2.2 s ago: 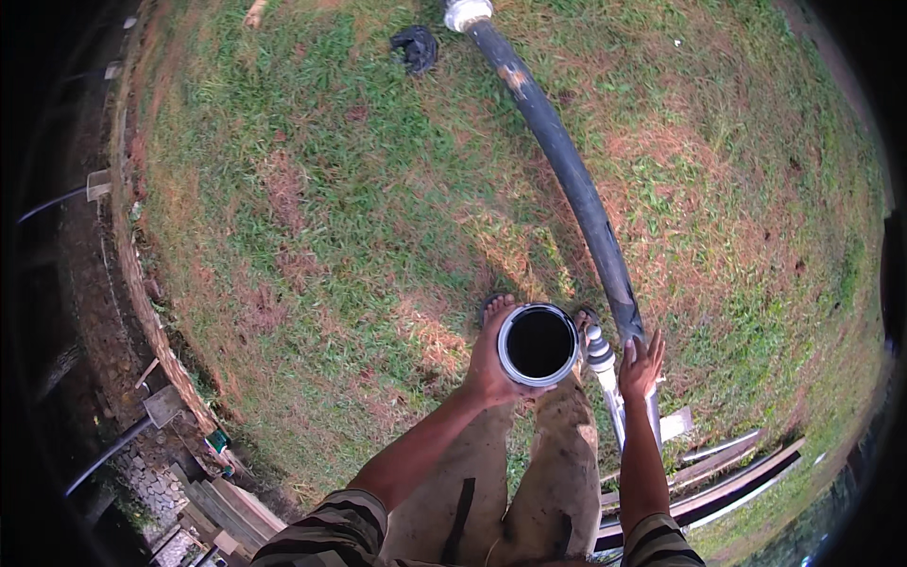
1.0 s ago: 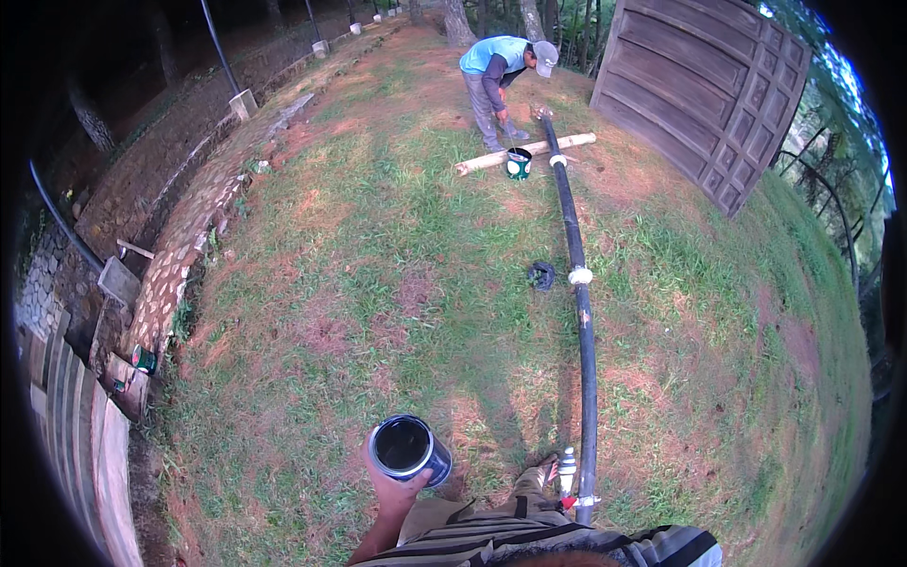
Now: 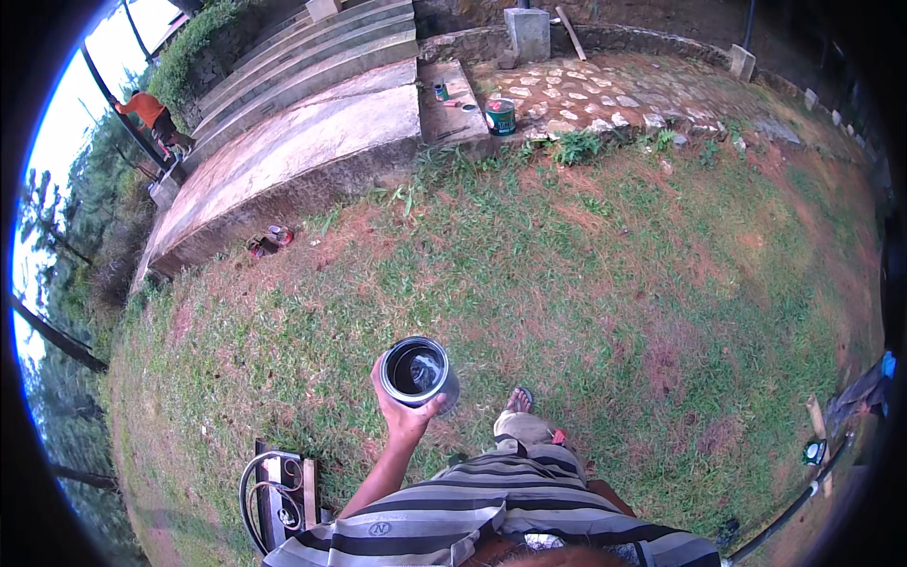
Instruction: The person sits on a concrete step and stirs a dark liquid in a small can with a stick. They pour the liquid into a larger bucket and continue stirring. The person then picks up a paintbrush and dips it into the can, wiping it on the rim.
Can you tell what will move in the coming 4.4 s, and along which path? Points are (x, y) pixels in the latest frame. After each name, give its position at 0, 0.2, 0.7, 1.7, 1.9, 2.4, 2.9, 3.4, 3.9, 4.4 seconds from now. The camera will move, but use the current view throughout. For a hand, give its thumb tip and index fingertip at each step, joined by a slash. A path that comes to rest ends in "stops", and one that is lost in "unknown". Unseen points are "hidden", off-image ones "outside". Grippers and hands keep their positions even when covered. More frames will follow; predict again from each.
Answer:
large blue paint can: (418, 373) (386, 289) (383, 153) (396, 118) stops
round paint can lid: (468, 108) (468, 108) (468, 108) (468, 108) (469, 108) (466, 112) (394, 103) (397, 113) (404, 122) (399, 127)
left hand: (448, 396)/(385, 354) (419, 303)/(361, 286) (405, 157)/(365, 158) (405, 123)/(382, 124) (405, 121)/(380, 126) (426, 150)/(418, 160) (425, 141)/(423, 148) (438, 154)/(436, 162) stops
right hand: (589, 468)/(595, 465) (591, 411)/(595, 409) (543, 266)/(547, 270) (479, 116)/(480, 111) (466, 113)/(472, 100) (457, 112)/(468, 102) (390, 103)/(396, 90) (393, 111)/(392, 102) (402, 116)/(403, 107) (400, 117)/(396, 112)

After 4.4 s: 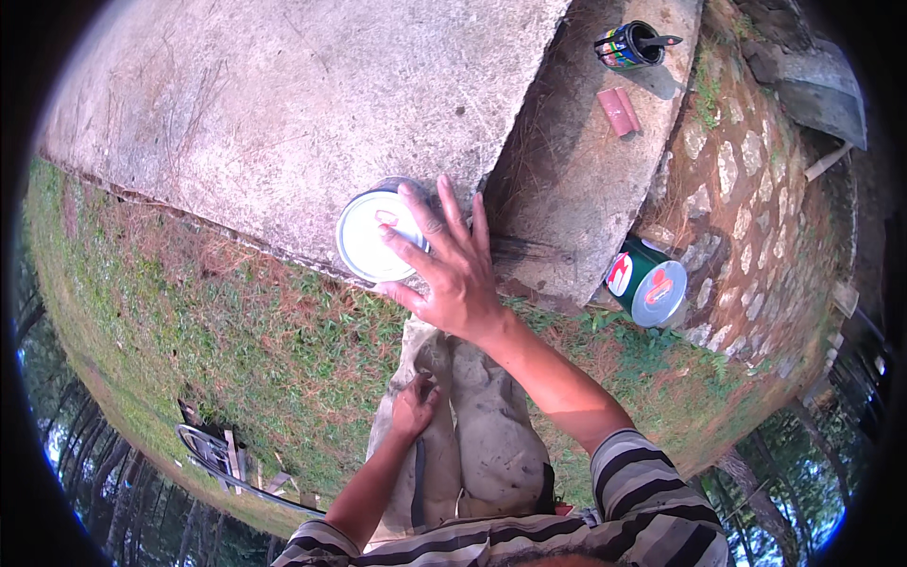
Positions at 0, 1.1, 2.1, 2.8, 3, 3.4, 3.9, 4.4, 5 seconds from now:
round paint can lid: (381, 237) (429, 211) hidden hidden hidden hidden hidden hidden hidden
small green and yellow can: (628, 47) (482, 394) (113, 300) (127, 221) (110, 225) stops
black paint-coated brush: (660, 41) (512, 412) hidden (107, 207) (119, 221) (123, 212) (119, 212) (118, 217) (102, 203)
red labelled can: (118, 183) (118, 183) (118, 183) (118, 183) (118, 183) (118, 183) (117, 179) (119, 195) (109, 200)
left hand: (438, 389)/(429, 375) (424, 391)/(447, 392) (126, 307)/(137, 284) (136, 225)/(148, 226) (126, 231)/(128, 235) (127, 187)/(123, 180) (121, 184)/(118, 178) (116, 206)/(116, 204) (102, 213)/(105, 213)
right hand: (390, 286)/(385, 230) (512, 416)/(519, 404) (118, 293)/(120, 276) (127, 215)/(132, 208) (136, 232)/(144, 231) (141, 227)/(145, 232) (135, 227)/(143, 228) (134, 231)/(140, 233) (119, 215)/(125, 216)

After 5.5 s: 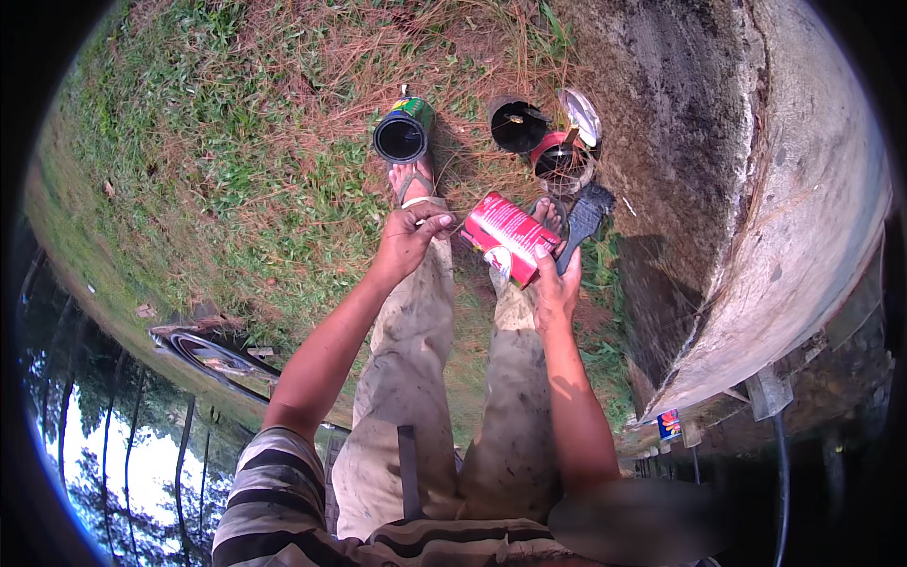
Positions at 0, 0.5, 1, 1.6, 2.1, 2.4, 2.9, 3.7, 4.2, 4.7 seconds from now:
black paint-coated brush: (582, 224) (591, 216) (578, 209) (515, 264) (489, 173) (501, 216) (534, 217) (514, 224) (482, 162) (466, 179)
red labelled can: (509, 238) (525, 246) (490, 234) (486, 241) (476, 186) (484, 250) (491, 273) (497, 233) (471, 168) (470, 140)
left hand: (439, 208)/(444, 205) (396, 297)/(376, 295) (520, 268)/(478, 219) (486, 272)/(462, 211) (481, 224)/(461, 170) (495, 268)/(482, 228) (484, 241)/(495, 257) (492, 267)/(480, 211) (467, 193)/(448, 146) (485, 135)/(467, 135)
right hand: (541, 246)/(556, 231) (558, 249)/(566, 240) (560, 255)/(557, 245) (551, 307)/(547, 282) (530, 154)/(544, 129) (504, 207)/(505, 186) (549, 208)/(547, 191) (543, 207)/(547, 189) (506, 135)/(504, 123) (569, 179)/(571, 159)

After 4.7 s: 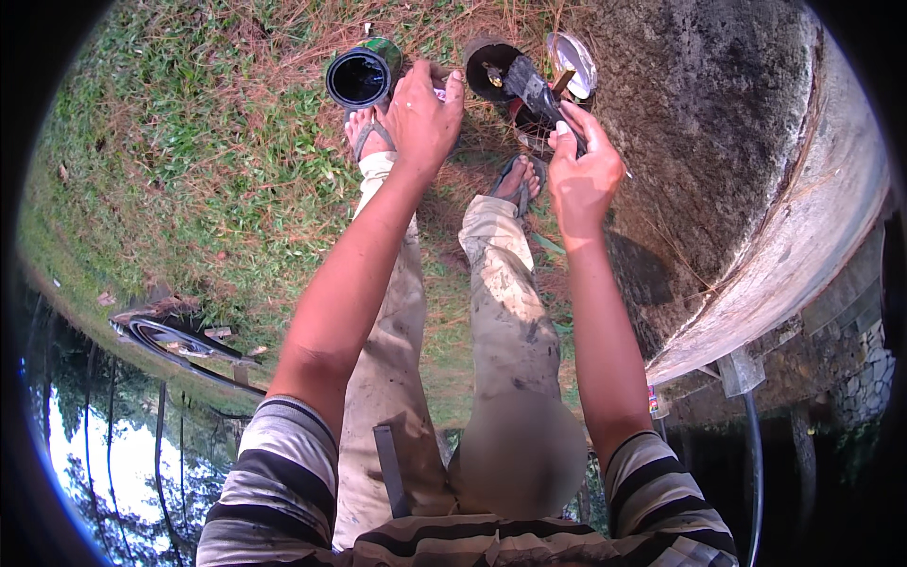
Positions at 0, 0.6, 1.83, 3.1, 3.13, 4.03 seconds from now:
black paint-coated brush: (436, 128) (412, 153) (452, 152) (441, 135) (440, 135) (470, 109)
red labelled can: (442, 85) (430, 116) stops
black brush with silver ferrule: (541, 99) (456, 149) (353, 81) hidden hidden hidden
left hand: (462, 76)/(441, 77) (378, 134)/(376, 138) (361, 96)/(354, 81) (368, 97)/(362, 88) (365, 97)/(360, 87) (368, 90)/(360, 83)
right hand: (563, 128)/(565, 107) (475, 195)/(479, 169) (470, 171)/(477, 144) (453, 129)/(466, 113) (453, 130)/(466, 114) (483, 88)/(491, 60)

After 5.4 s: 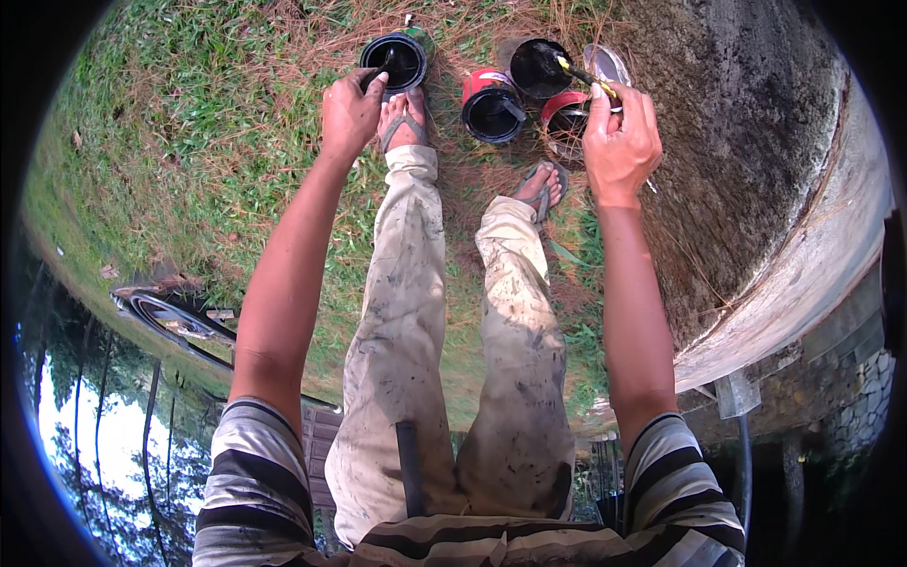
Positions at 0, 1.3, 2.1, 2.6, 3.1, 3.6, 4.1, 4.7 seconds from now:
small green and yellow can: (395, 61) (395, 61) (395, 61) (395, 61) (395, 61) (384, 74) (282, 205) (328, 312)
black brush with silver ferrule: (380, 71) (392, 124) (391, 123) (394, 113) (376, 92) hidden hidden hidden
thin yellow-handled brush: (581, 77) (503, 135) (503, 135) (503, 135) (503, 135) (503, 135) (503, 135) hidden
left hand: (383, 78)/(374, 75) (378, 171)/(392, 159) (382, 169)/(393, 158) (379, 164)/(395, 156) (380, 99)/(354, 87) (412, 104)/(341, 68) (301, 237)/(249, 180) (392, 333)/(426, 262)
right hand: (600, 94)/(608, 88) (393, 99)/(406, 101) (393, 94)/(398, 96) (417, 111)/(447, 99) (518, 307)/(536, 279) (522, 339)/(503, 345) (456, 375)/(448, 365) (355, 395)/(355, 380)

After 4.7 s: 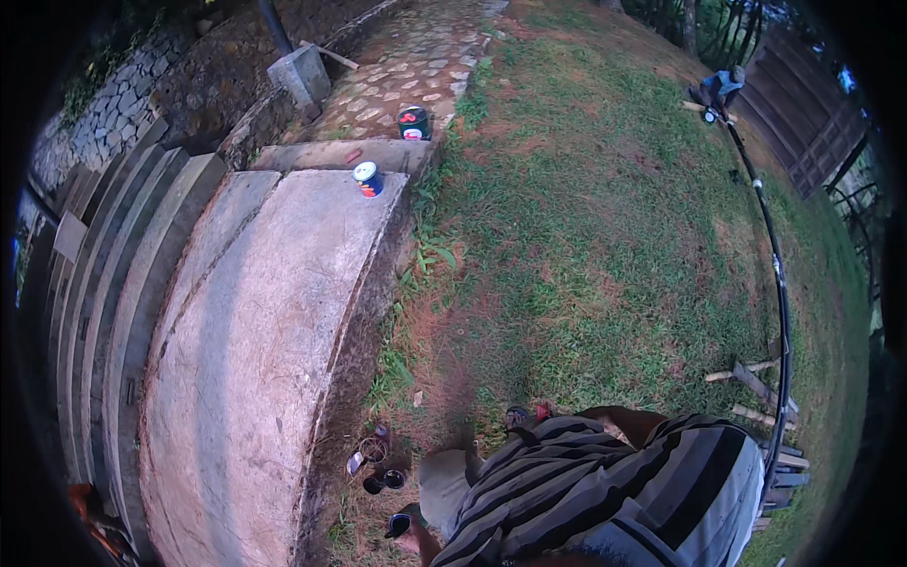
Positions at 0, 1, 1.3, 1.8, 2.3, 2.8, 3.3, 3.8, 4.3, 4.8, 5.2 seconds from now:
small green and yellow can: (401, 524) (444, 129) (433, 87) (470, 60) (499, 91) (509, 95) (517, 97) (521, 99) stops
black brush with silver ferrule: hidden (473, 200) (467, 145) (471, 124) (479, 133) (486, 141) (490, 140) (493, 141) (496, 142) (492, 141) (496, 149)
left hand: (415, 497)/(389, 506) (466, 163)/(410, 129) (459, 123)/(405, 91) (482, 90)/(451, 62) (505, 117)/(481, 87) (518, 125)/(490, 89) (521, 123)/(499, 91) (524, 124)/(503, 93) (526, 124)/(508, 94) (520, 123)/(501, 94) (525, 129)/(504, 99)
right hand: (559, 418)/(555, 418) (478, 167)/(449, 138) (461, 103)/(450, 92) (473, 72)/(471, 69) (502, 99)/(501, 96) (516, 107)/(514, 105) (521, 113)/(519, 106) (525, 109)/(527, 108) (524, 108)/(522, 106) stops

